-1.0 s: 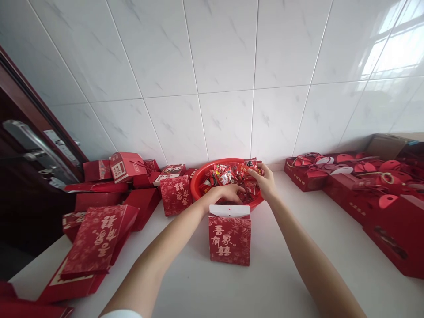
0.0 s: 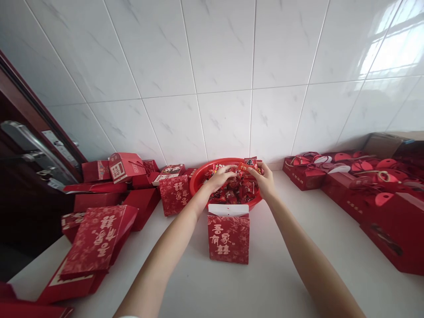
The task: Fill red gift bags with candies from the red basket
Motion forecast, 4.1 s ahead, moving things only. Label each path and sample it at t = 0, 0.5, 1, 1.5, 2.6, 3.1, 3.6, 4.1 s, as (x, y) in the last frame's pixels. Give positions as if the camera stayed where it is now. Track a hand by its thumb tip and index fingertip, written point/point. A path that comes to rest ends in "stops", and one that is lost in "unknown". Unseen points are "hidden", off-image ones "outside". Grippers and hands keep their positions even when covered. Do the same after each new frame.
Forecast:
handful of wrapped candies: (252, 166) (251, 166) (246, 164) (238, 173) (230, 197) (234, 197) (233, 198) (233, 209)
left hand: (237, 175)/(240, 167) (242, 179)/(234, 164) (225, 169)/(226, 168) (218, 179)/(216, 167) (223, 218)/(227, 208) (221, 216)/(219, 212) (224, 226)/(230, 210) (224, 231)/(231, 213)
right hand: (248, 166)/(251, 166) (247, 166)/(251, 166) (246, 164)/(248, 164) (240, 172)/(236, 169) (230, 198)/(234, 191) (234, 198)/(238, 192) (232, 199)/(236, 193) (229, 217)/(230, 207)

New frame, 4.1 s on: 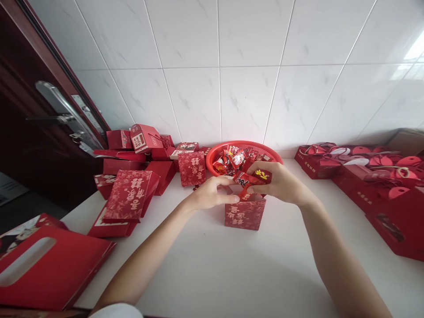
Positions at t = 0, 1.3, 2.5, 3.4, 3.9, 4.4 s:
red floral gift bag: (244, 211) (244, 211) (245, 210) (250, 209) (253, 212) (253, 213)
left hand: (241, 199)/(247, 186) (241, 200)/(247, 187) (240, 200)/(245, 184) (243, 191)/(243, 172) (245, 192)/(246, 188) (246, 194)/(247, 186)
right hand: (248, 187)/(248, 180) (251, 184)/(240, 157) (245, 188)/(236, 186) (265, 193)/(260, 190) (266, 192)/(263, 190) (268, 192)/(263, 194)

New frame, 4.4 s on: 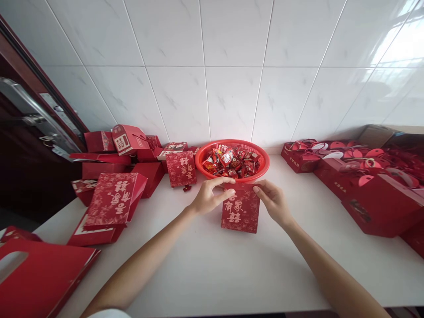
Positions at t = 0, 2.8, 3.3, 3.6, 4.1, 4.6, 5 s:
red floral gift bag: (240, 208) (322, 169) stops
red floral gift bag: (116, 199) (159, 168) (230, 215) (236, 233) (246, 200) (242, 207) (242, 210)
left hand: (235, 190)/(235, 183) (148, 158)/(151, 157) (226, 179)/(238, 193) unknown
right hand: (254, 187)/(251, 190) (274, 182)/(274, 173) (258, 215)/(258, 191) (247, 232)/(247, 190) (251, 198)/(254, 192) (260, 187)/(254, 202) (257, 187)/(253, 194)

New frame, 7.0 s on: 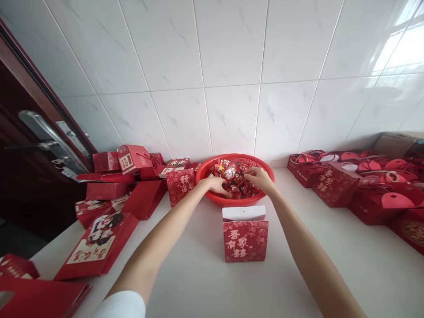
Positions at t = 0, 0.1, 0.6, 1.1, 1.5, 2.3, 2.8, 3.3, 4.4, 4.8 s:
handful of wrapped candies: hidden hidden hidden (239, 181) (240, 178) (250, 170) (254, 168) (254, 167) (249, 172) (247, 172)
left hand: (228, 198)/(228, 188) (229, 198)/(229, 189) (237, 182)/(238, 177) (237, 174)/(237, 165) (235, 175)/(237, 164) (226, 174)/(226, 171) (228, 198)/(234, 190) (235, 184)/(238, 176) (236, 178)/(237, 164) (236, 177)/(237, 164)
right hand: (245, 175)/(244, 178) (245, 175)/(244, 178) (243, 177)/(242, 178) (234, 183)/(238, 186) (237, 185)/(237, 179) (249, 173)/(251, 166) (247, 170)/(254, 164) (248, 171)/(250, 164) (246, 175)/(248, 170) (246, 173)/(245, 173)

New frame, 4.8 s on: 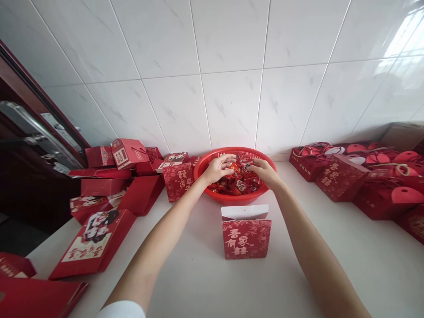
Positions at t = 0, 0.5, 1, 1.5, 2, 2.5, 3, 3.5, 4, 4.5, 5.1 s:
handful of wrapped candies: (248, 166) (248, 167) (248, 168) (247, 168) (252, 164) (253, 164) (254, 162) stops
left hand: (236, 172)/(237, 158) (237, 172)/(238, 160) (238, 173)/(238, 169) (238, 169)/(239, 166) (227, 170)/(232, 169) (231, 183)/(233, 185) (231, 198)/(229, 193) (229, 198)/(240, 198) (236, 179)/(242, 170) (232, 169)/(237, 168) (231, 168)/(237, 164)
right hand: (246, 168)/(245, 167) (240, 176)/(241, 166) (242, 175)/(241, 165) (239, 175)/(239, 165) (243, 170)/(245, 163) (244, 168)/(246, 161) (244, 166)/(246, 159) (244, 165)/(247, 159) (246, 162)/(249, 160) stops

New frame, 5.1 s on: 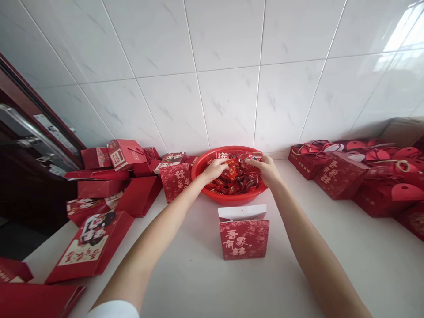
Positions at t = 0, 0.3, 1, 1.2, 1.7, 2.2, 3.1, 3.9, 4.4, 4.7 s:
handful of wrapped candies: (254, 161) (254, 160) (253, 160) (254, 160) (253, 160) (253, 161) (253, 160) (262, 157) stops
left hand: (229, 167)/(235, 163) (229, 167)/(235, 162) (208, 178)/(213, 172) (207, 178)/(211, 169) (219, 167)/(223, 165) (209, 176)/(213, 168) (215, 157)/(215, 159) (249, 186)/(255, 186) (232, 184)/(240, 185) (230, 192)/(239, 189)
right hand: (244, 160)/(246, 157) (244, 160)/(245, 158) (244, 160)/(246, 157) (244, 160)/(246, 156) (243, 160)/(247, 157) (243, 160)/(246, 157) (243, 160)/(246, 157) (253, 152)/(258, 153) stops

